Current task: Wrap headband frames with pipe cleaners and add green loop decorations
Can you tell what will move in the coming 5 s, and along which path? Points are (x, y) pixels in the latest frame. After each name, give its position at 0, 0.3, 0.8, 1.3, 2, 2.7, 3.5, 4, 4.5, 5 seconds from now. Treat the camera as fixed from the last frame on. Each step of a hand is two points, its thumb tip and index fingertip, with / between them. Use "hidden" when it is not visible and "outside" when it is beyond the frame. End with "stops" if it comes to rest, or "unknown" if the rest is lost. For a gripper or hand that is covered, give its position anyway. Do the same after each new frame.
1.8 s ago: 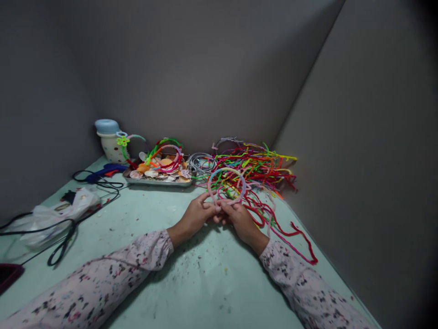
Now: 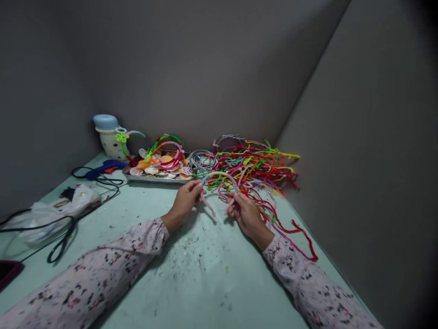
pastel pipe-cleaner-wrapped headband: (220, 191) (223, 186) (225, 186) (227, 184) (225, 184) (225, 183) (225, 184) (223, 184) (201, 215) (201, 219)
left hand: (206, 184)/(206, 187) (215, 192)/(219, 196) (217, 194)/(220, 193) (219, 201)/(223, 203) (228, 213)/(228, 211) (226, 207)/(226, 214) (217, 196)/(220, 200) (204, 175)/(208, 183) (193, 166)/(192, 171) (201, 174)/(203, 182)
right hand: (233, 193)/(230, 195) (238, 191)/(234, 193) (238, 190)/(236, 193) (239, 191)/(238, 193) (238, 192)/(236, 193) (236, 194)/(233, 193) (237, 192)/(236, 194) (236, 192)/(233, 194) (213, 207)/(213, 217) (223, 203)/(228, 212)

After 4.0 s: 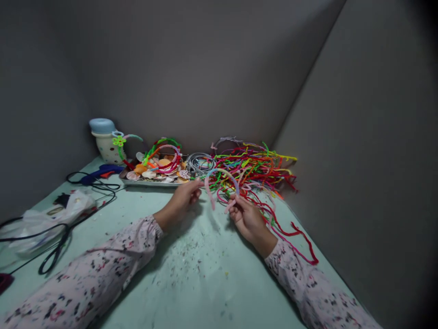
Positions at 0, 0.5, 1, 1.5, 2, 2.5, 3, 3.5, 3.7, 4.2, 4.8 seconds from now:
pastel pipe-cleaner-wrapped headband: (222, 187) (200, 219) (200, 223) stops
left hand: (203, 179)/(206, 186) (191, 169)/(190, 174) (199, 177)/(201, 185) stops
right hand: (235, 195)/(232, 197) (212, 211)/(212, 221) (222, 207)/(227, 216) (220, 203)/(218, 202) (244, 173)/(243, 173) (246, 154)/(244, 152) (243, 157)/(241, 156) (247, 160)/(244, 155) (245, 163)/(244, 161) (236, 161)/(232, 158) (240, 163)/(238, 158)

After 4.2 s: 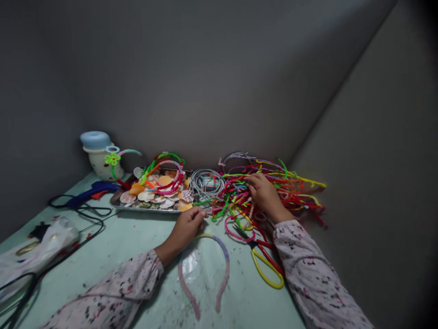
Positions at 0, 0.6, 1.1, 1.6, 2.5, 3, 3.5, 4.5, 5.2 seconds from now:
right hand: (248, 184)/(244, 180) (253, 186)/(250, 180) (251, 189)/(249, 185) (255, 185)/(254, 184) (254, 184)/(251, 182) (252, 189)/(251, 184) (251, 188)/(247, 186) (240, 190)/(240, 188) (244, 187)/(241, 186)

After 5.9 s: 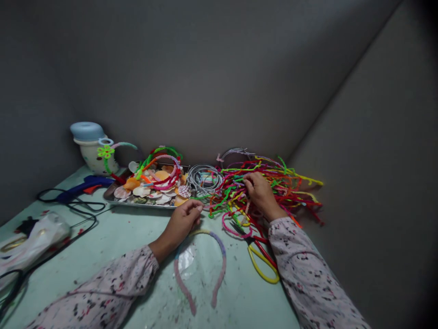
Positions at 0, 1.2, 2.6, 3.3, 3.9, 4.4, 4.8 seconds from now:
green pipe cleaner: hidden (242, 179) (218, 214) (224, 249) (239, 242) (251, 233) (273, 243)
left hand: (203, 206)/(205, 207) (203, 210)/(204, 206) (213, 219)/(212, 208) (199, 207)/(192, 215) (199, 206)/(195, 212) (215, 220)/(215, 220) (225, 235)/(224, 231)
right hand: (245, 180)/(242, 180) (254, 171)/(252, 170) (236, 206)/(237, 209) (231, 259)/(230, 250) (249, 244)/(245, 241) (239, 236)/(237, 218) (238, 233)/(235, 235)

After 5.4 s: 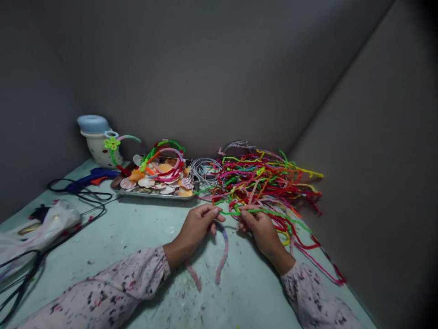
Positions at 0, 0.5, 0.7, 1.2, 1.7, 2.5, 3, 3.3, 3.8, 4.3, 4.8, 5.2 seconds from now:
green pipe cleaner: (270, 212) (277, 212) (266, 199) (269, 198) (272, 208) (278, 211) (273, 209) (270, 206) (271, 205) (274, 206) (268, 200) (258, 201)
left hand: (221, 209)/(223, 213) (227, 216)/(227, 221) (229, 221)/(228, 223) (229, 224)/(229, 228) (221, 218)/(222, 222) (221, 209)/(226, 227) (227, 220)/(225, 233) (227, 223)/(225, 232) (228, 223)/(225, 232) (232, 226)/(234, 238) (226, 233)/(226, 237) (227, 223)/(226, 231)
right hand: (241, 210)/(240, 211) (235, 217)/(235, 218) (236, 215)/(236, 220) (238, 215)/(239, 223) (238, 217)/(237, 227) (238, 217)/(238, 227) (239, 216)/(237, 226) (240, 214)/(241, 224) (239, 214)/(240, 224) (236, 219)/(235, 228) (236, 216)/(238, 228) (238, 218)/(234, 213)

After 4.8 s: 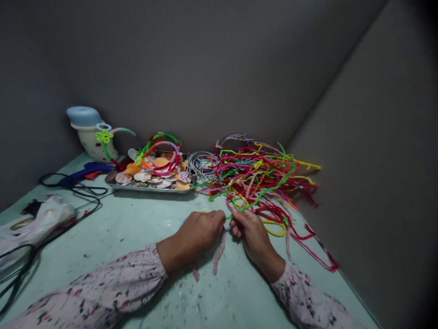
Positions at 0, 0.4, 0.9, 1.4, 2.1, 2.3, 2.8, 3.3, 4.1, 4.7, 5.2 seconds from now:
green pipe cleaner: (264, 192) (254, 193) (260, 197) (258, 198) (255, 197) (255, 198) (259, 196) (261, 200) (258, 205) (253, 205) (253, 205)
left hand: (223, 224)/(222, 229) (224, 215)/(222, 223) (223, 219)/(223, 225) (223, 211)/(226, 221) (228, 220)/(228, 225) (227, 215)/(230, 213) (227, 224)/(233, 212) (225, 217)/(226, 220) (222, 222)/(227, 222) (222, 211)/(226, 225) (226, 220)/(221, 228)
right hand: (233, 208)/(234, 220) (234, 210)/(231, 205) (238, 206)/(238, 215) (237, 206)/(237, 214) (239, 206)/(239, 214) (239, 206)/(241, 215) (242, 205)/(242, 215) (243, 206)/(240, 206) (241, 203)/(246, 215) stops

